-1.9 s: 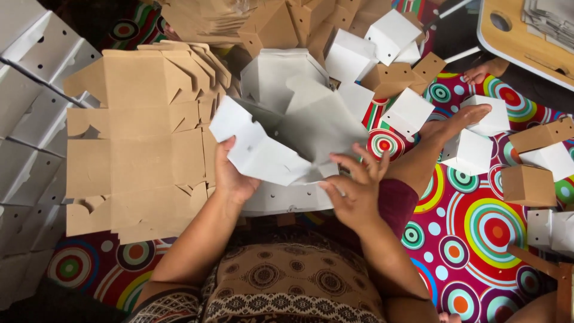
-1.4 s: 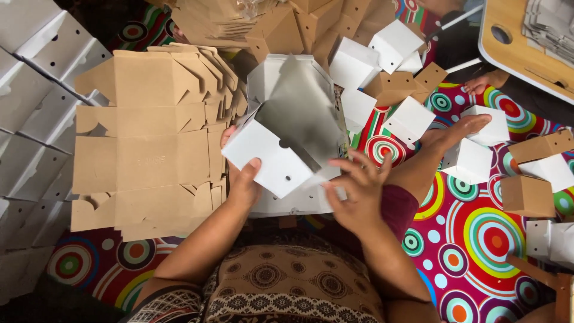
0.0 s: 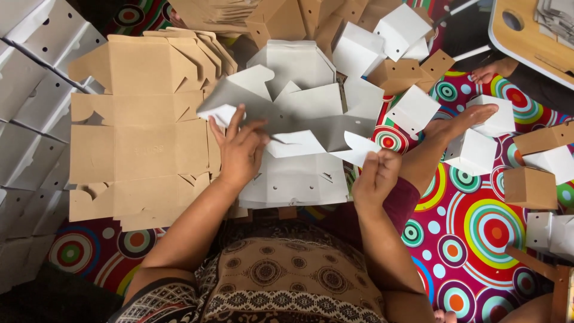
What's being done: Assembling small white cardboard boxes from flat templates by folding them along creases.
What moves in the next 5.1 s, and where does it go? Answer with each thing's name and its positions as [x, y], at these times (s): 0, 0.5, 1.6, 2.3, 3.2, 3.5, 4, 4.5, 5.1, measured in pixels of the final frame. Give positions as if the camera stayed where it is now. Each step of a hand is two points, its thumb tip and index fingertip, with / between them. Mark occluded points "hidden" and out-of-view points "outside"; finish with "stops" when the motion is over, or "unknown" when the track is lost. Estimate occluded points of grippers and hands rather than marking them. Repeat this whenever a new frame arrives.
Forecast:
white cardboard box: [289, 126] [295, 135] [290, 90] stops
white cardboard box: [364, 96] [364, 96] [364, 96] [355, 92] [306, 145] [292, 170] [292, 151] [296, 151] [290, 141]
left hand: [267, 136]/[267, 141] [300, 147]/[296, 154] [277, 122]/[276, 103] [289, 198]/[298, 152] [269, 150]/[276, 124] [255, 174]/[278, 125] [300, 168]/[264, 112] [306, 186]/[309, 131] [255, 148]/[279, 142]
right hand: [374, 156]/[377, 158] [331, 165]/[338, 153] [320, 157]/[315, 151] [362, 93]/[361, 99] [331, 165]/[345, 132] [332, 158]/[311, 157] [295, 178]/[326, 128] [302, 179]/[316, 132] [315, 165]/[332, 133]

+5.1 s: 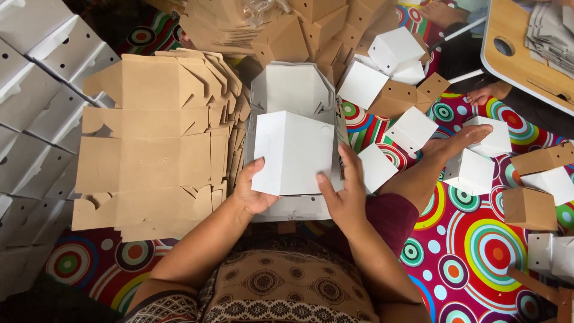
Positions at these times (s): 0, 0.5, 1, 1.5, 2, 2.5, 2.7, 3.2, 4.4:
white cardboard box: [293, 153] [311, 169] [322, 171] [316, 170] [287, 151] [300, 152] [300, 153] [294, 151] [281, 128]
left hand: [259, 159]/[282, 153] [278, 179]/[291, 171] [293, 177]/[304, 186] [292, 172]/[299, 169] [252, 159]/[279, 154] [259, 159]/[298, 163] [256, 160]/[301, 165] [249, 165]/[301, 162] [283, 171]/[282, 145]
right hand: [316, 177]/[333, 147] [388, 149]/[390, 146] [323, 154]/[323, 153] [326, 163]/[341, 155] [310, 206]/[312, 199] [344, 144]/[342, 143] [337, 152]/[335, 159] [331, 168]/[329, 169] [367, 169]/[368, 165]

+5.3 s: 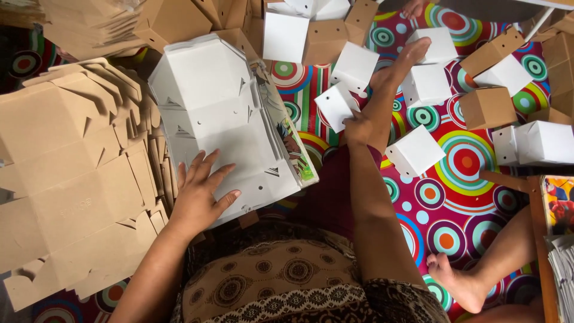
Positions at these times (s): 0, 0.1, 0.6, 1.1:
white cardboard box: [338, 106] [341, 107] [263, 122] [202, 173]
left hand: [238, 193]/[234, 167] [238, 191]/[233, 164] [251, 185]/[200, 128] [222, 193]/[191, 146]
right hand: [345, 119]/[352, 109] [352, 118]/[358, 113] [306, 146]/[301, 142] [280, 167]/[280, 135]

